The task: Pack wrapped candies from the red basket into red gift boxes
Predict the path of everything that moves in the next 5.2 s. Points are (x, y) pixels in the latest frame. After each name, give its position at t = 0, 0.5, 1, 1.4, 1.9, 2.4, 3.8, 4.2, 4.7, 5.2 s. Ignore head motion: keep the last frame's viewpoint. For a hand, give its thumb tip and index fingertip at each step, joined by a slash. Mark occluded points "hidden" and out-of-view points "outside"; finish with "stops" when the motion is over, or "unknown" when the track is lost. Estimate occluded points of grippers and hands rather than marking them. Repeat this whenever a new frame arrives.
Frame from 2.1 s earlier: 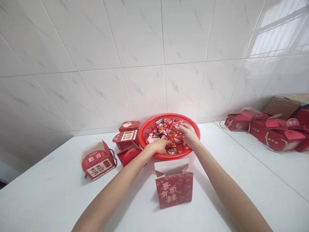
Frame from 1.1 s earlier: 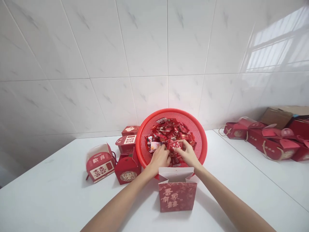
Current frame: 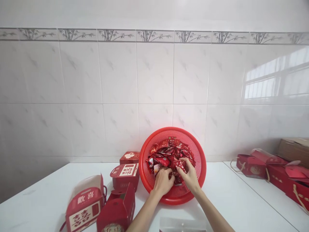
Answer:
red floral gift bag: (182, 226) (182, 226) (182, 226) (182, 226) (182, 226) (182, 226) (182, 226) (182, 226) (182, 226) outside
bunch of red patterned candies: (180, 165) (184, 159) (188, 173) (186, 186) (184, 184) (183, 185) (195, 176) (196, 173) (206, 174) (196, 185)
left hand: (171, 175)/(174, 176) (172, 170)/(172, 173) (173, 177)/(165, 181) (174, 185)/(171, 177) (174, 179)/(169, 171) (174, 183)/(172, 179) (171, 186)/(174, 184) (174, 175)/(174, 172) (177, 215)/(176, 218) (178, 212)/(179, 198)
right hand: (178, 165)/(179, 160) (184, 158)/(186, 156) (189, 171)/(186, 170) (186, 184)/(186, 182) (185, 183)/(185, 182) (183, 183)/(183, 184) (188, 179)/(190, 176) (190, 176)/(189, 175) (200, 183)/(195, 177) (193, 201)/(188, 187)

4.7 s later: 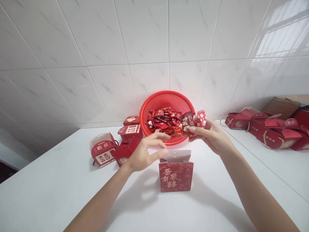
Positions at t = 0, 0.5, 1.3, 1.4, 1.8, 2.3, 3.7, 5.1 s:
red floral gift bag: (176, 173) (174, 158) (175, 159) (175, 159) (176, 159) (176, 160) (177, 160) hidden
bunch of red patterned candies: (194, 122) (185, 130) (185, 131) (185, 129) (185, 133) (178, 134) hidden hidden
left hand: (169, 149)/(169, 151) (171, 148)/(172, 141) (171, 153)/(171, 139) (172, 154)/(172, 139) (174, 156)/(175, 139) (174, 157)/(176, 141) (170, 150)/(172, 149) (174, 166)/(176, 169)
right hand: (188, 128)/(185, 125) (181, 139)/(179, 133) (179, 137)/(179, 133) (178, 135)/(180, 134) (177, 137)/(179, 136) (178, 137)/(180, 139) (180, 149)/(178, 150) unknown

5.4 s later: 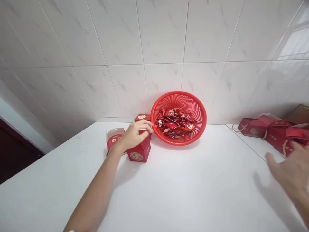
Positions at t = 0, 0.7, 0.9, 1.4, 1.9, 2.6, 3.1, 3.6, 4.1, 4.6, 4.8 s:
red gift box with white interior: (139, 149) (156, 162) (173, 168) (184, 178) (182, 173) (178, 167) (179, 167) (189, 162) stops
left hand: (149, 132)/(152, 136) (158, 150)/(160, 145) (173, 153)/(174, 145) (175, 150)/(178, 140) (168, 148)/(174, 152) (177, 150)/(170, 158) (173, 179)/(181, 149) (190, 170)/(186, 147) (179, 138)/(177, 138) (175, 138)/(177, 139) (175, 134)/(179, 135)
right hand: (266, 145)/(290, 136) (181, 179)/(178, 161) (181, 182)/(179, 163) (191, 178)/(185, 173) (197, 175)/(189, 158) (183, 183)/(186, 152) (187, 181)/(186, 152) (205, 154)/(195, 145) (206, 149)/(200, 151) (203, 151)/(198, 153) (203, 151)/(198, 153)

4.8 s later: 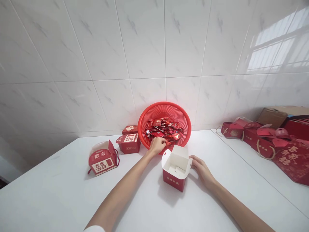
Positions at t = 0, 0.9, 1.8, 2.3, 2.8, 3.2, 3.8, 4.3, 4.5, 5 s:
red and white candy packets: hidden (169, 134) (179, 129) (187, 128) (184, 131) (198, 146) (218, 159) (212, 160) (205, 155) (190, 136)
left hand: (164, 144)/(168, 144) (166, 137)/(168, 137) (162, 138)/(160, 134) (156, 141)/(158, 140) (162, 141)/(164, 140) (165, 132)/(169, 131) (179, 129)/(177, 126) (176, 116)/(174, 119) (171, 118)/(170, 122) (164, 136)/(162, 137)
right hand: (189, 158)/(185, 161) (167, 138)/(170, 132) (176, 132)/(177, 126) (180, 129)/(183, 126) (181, 135)/(184, 139) (199, 148)/(192, 151) (223, 165)/(211, 162) (216, 163)/(206, 162) (206, 157)/(199, 160) (190, 139)/(192, 143)

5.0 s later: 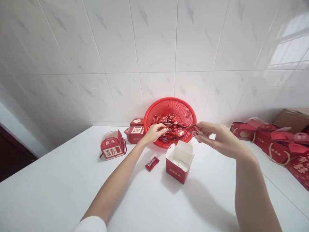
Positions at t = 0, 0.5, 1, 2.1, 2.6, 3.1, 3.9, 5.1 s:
red and white candy packets: (195, 130) (193, 136) (188, 138) (185, 137) (187, 138) (188, 138) (195, 138) (186, 171)
red candy with white label: (152, 164) (146, 163) (150, 163) (169, 130) (172, 131) (174, 133) (180, 132) hidden
small red wrapped candy: hidden hidden hidden (168, 122) (168, 131) (170, 132) (166, 129) (177, 137)
left hand: (169, 129)/(167, 130) (151, 159)/(147, 159) (153, 165)/(155, 162) (169, 128)/(170, 127) (171, 130)/(172, 128) (171, 131)/(172, 127) (165, 128)/(166, 124) (176, 139)/(175, 134)
right hand: (194, 133)/(196, 137) (188, 139)/(193, 143) (183, 140)/(191, 145) (175, 130)/(176, 126) (178, 132)/(176, 128) (180, 130)/(176, 130) (185, 129)/(183, 129) (180, 139)/(179, 141)

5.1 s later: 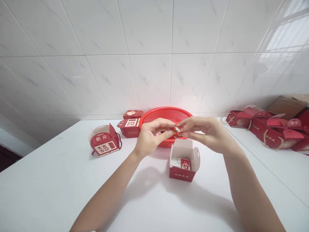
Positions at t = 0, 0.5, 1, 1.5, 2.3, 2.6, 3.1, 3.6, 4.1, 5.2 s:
pale pink wrapped candy: hidden (156, 133) (156, 133) (156, 133) (160, 119) (157, 121) (160, 128) (161, 124) hidden hidden
left hand: (176, 133)/(175, 127) (156, 122)/(157, 120) (163, 118)/(158, 121) (160, 115)/(156, 114) (161, 119)/(159, 117) (151, 122)/(157, 121) (154, 135)/(162, 128) (158, 124)/(155, 128) (162, 140)/(164, 137) (168, 123)/(166, 118)
right hand: (182, 133)/(180, 135) (197, 137)/(188, 133) (205, 135)/(197, 133) (200, 131)/(192, 130) (195, 131)/(187, 130) (194, 132)/(187, 132) (193, 133)/(187, 133) (192, 134)/(185, 133) (191, 135)/(183, 134) (179, 115)/(178, 115)

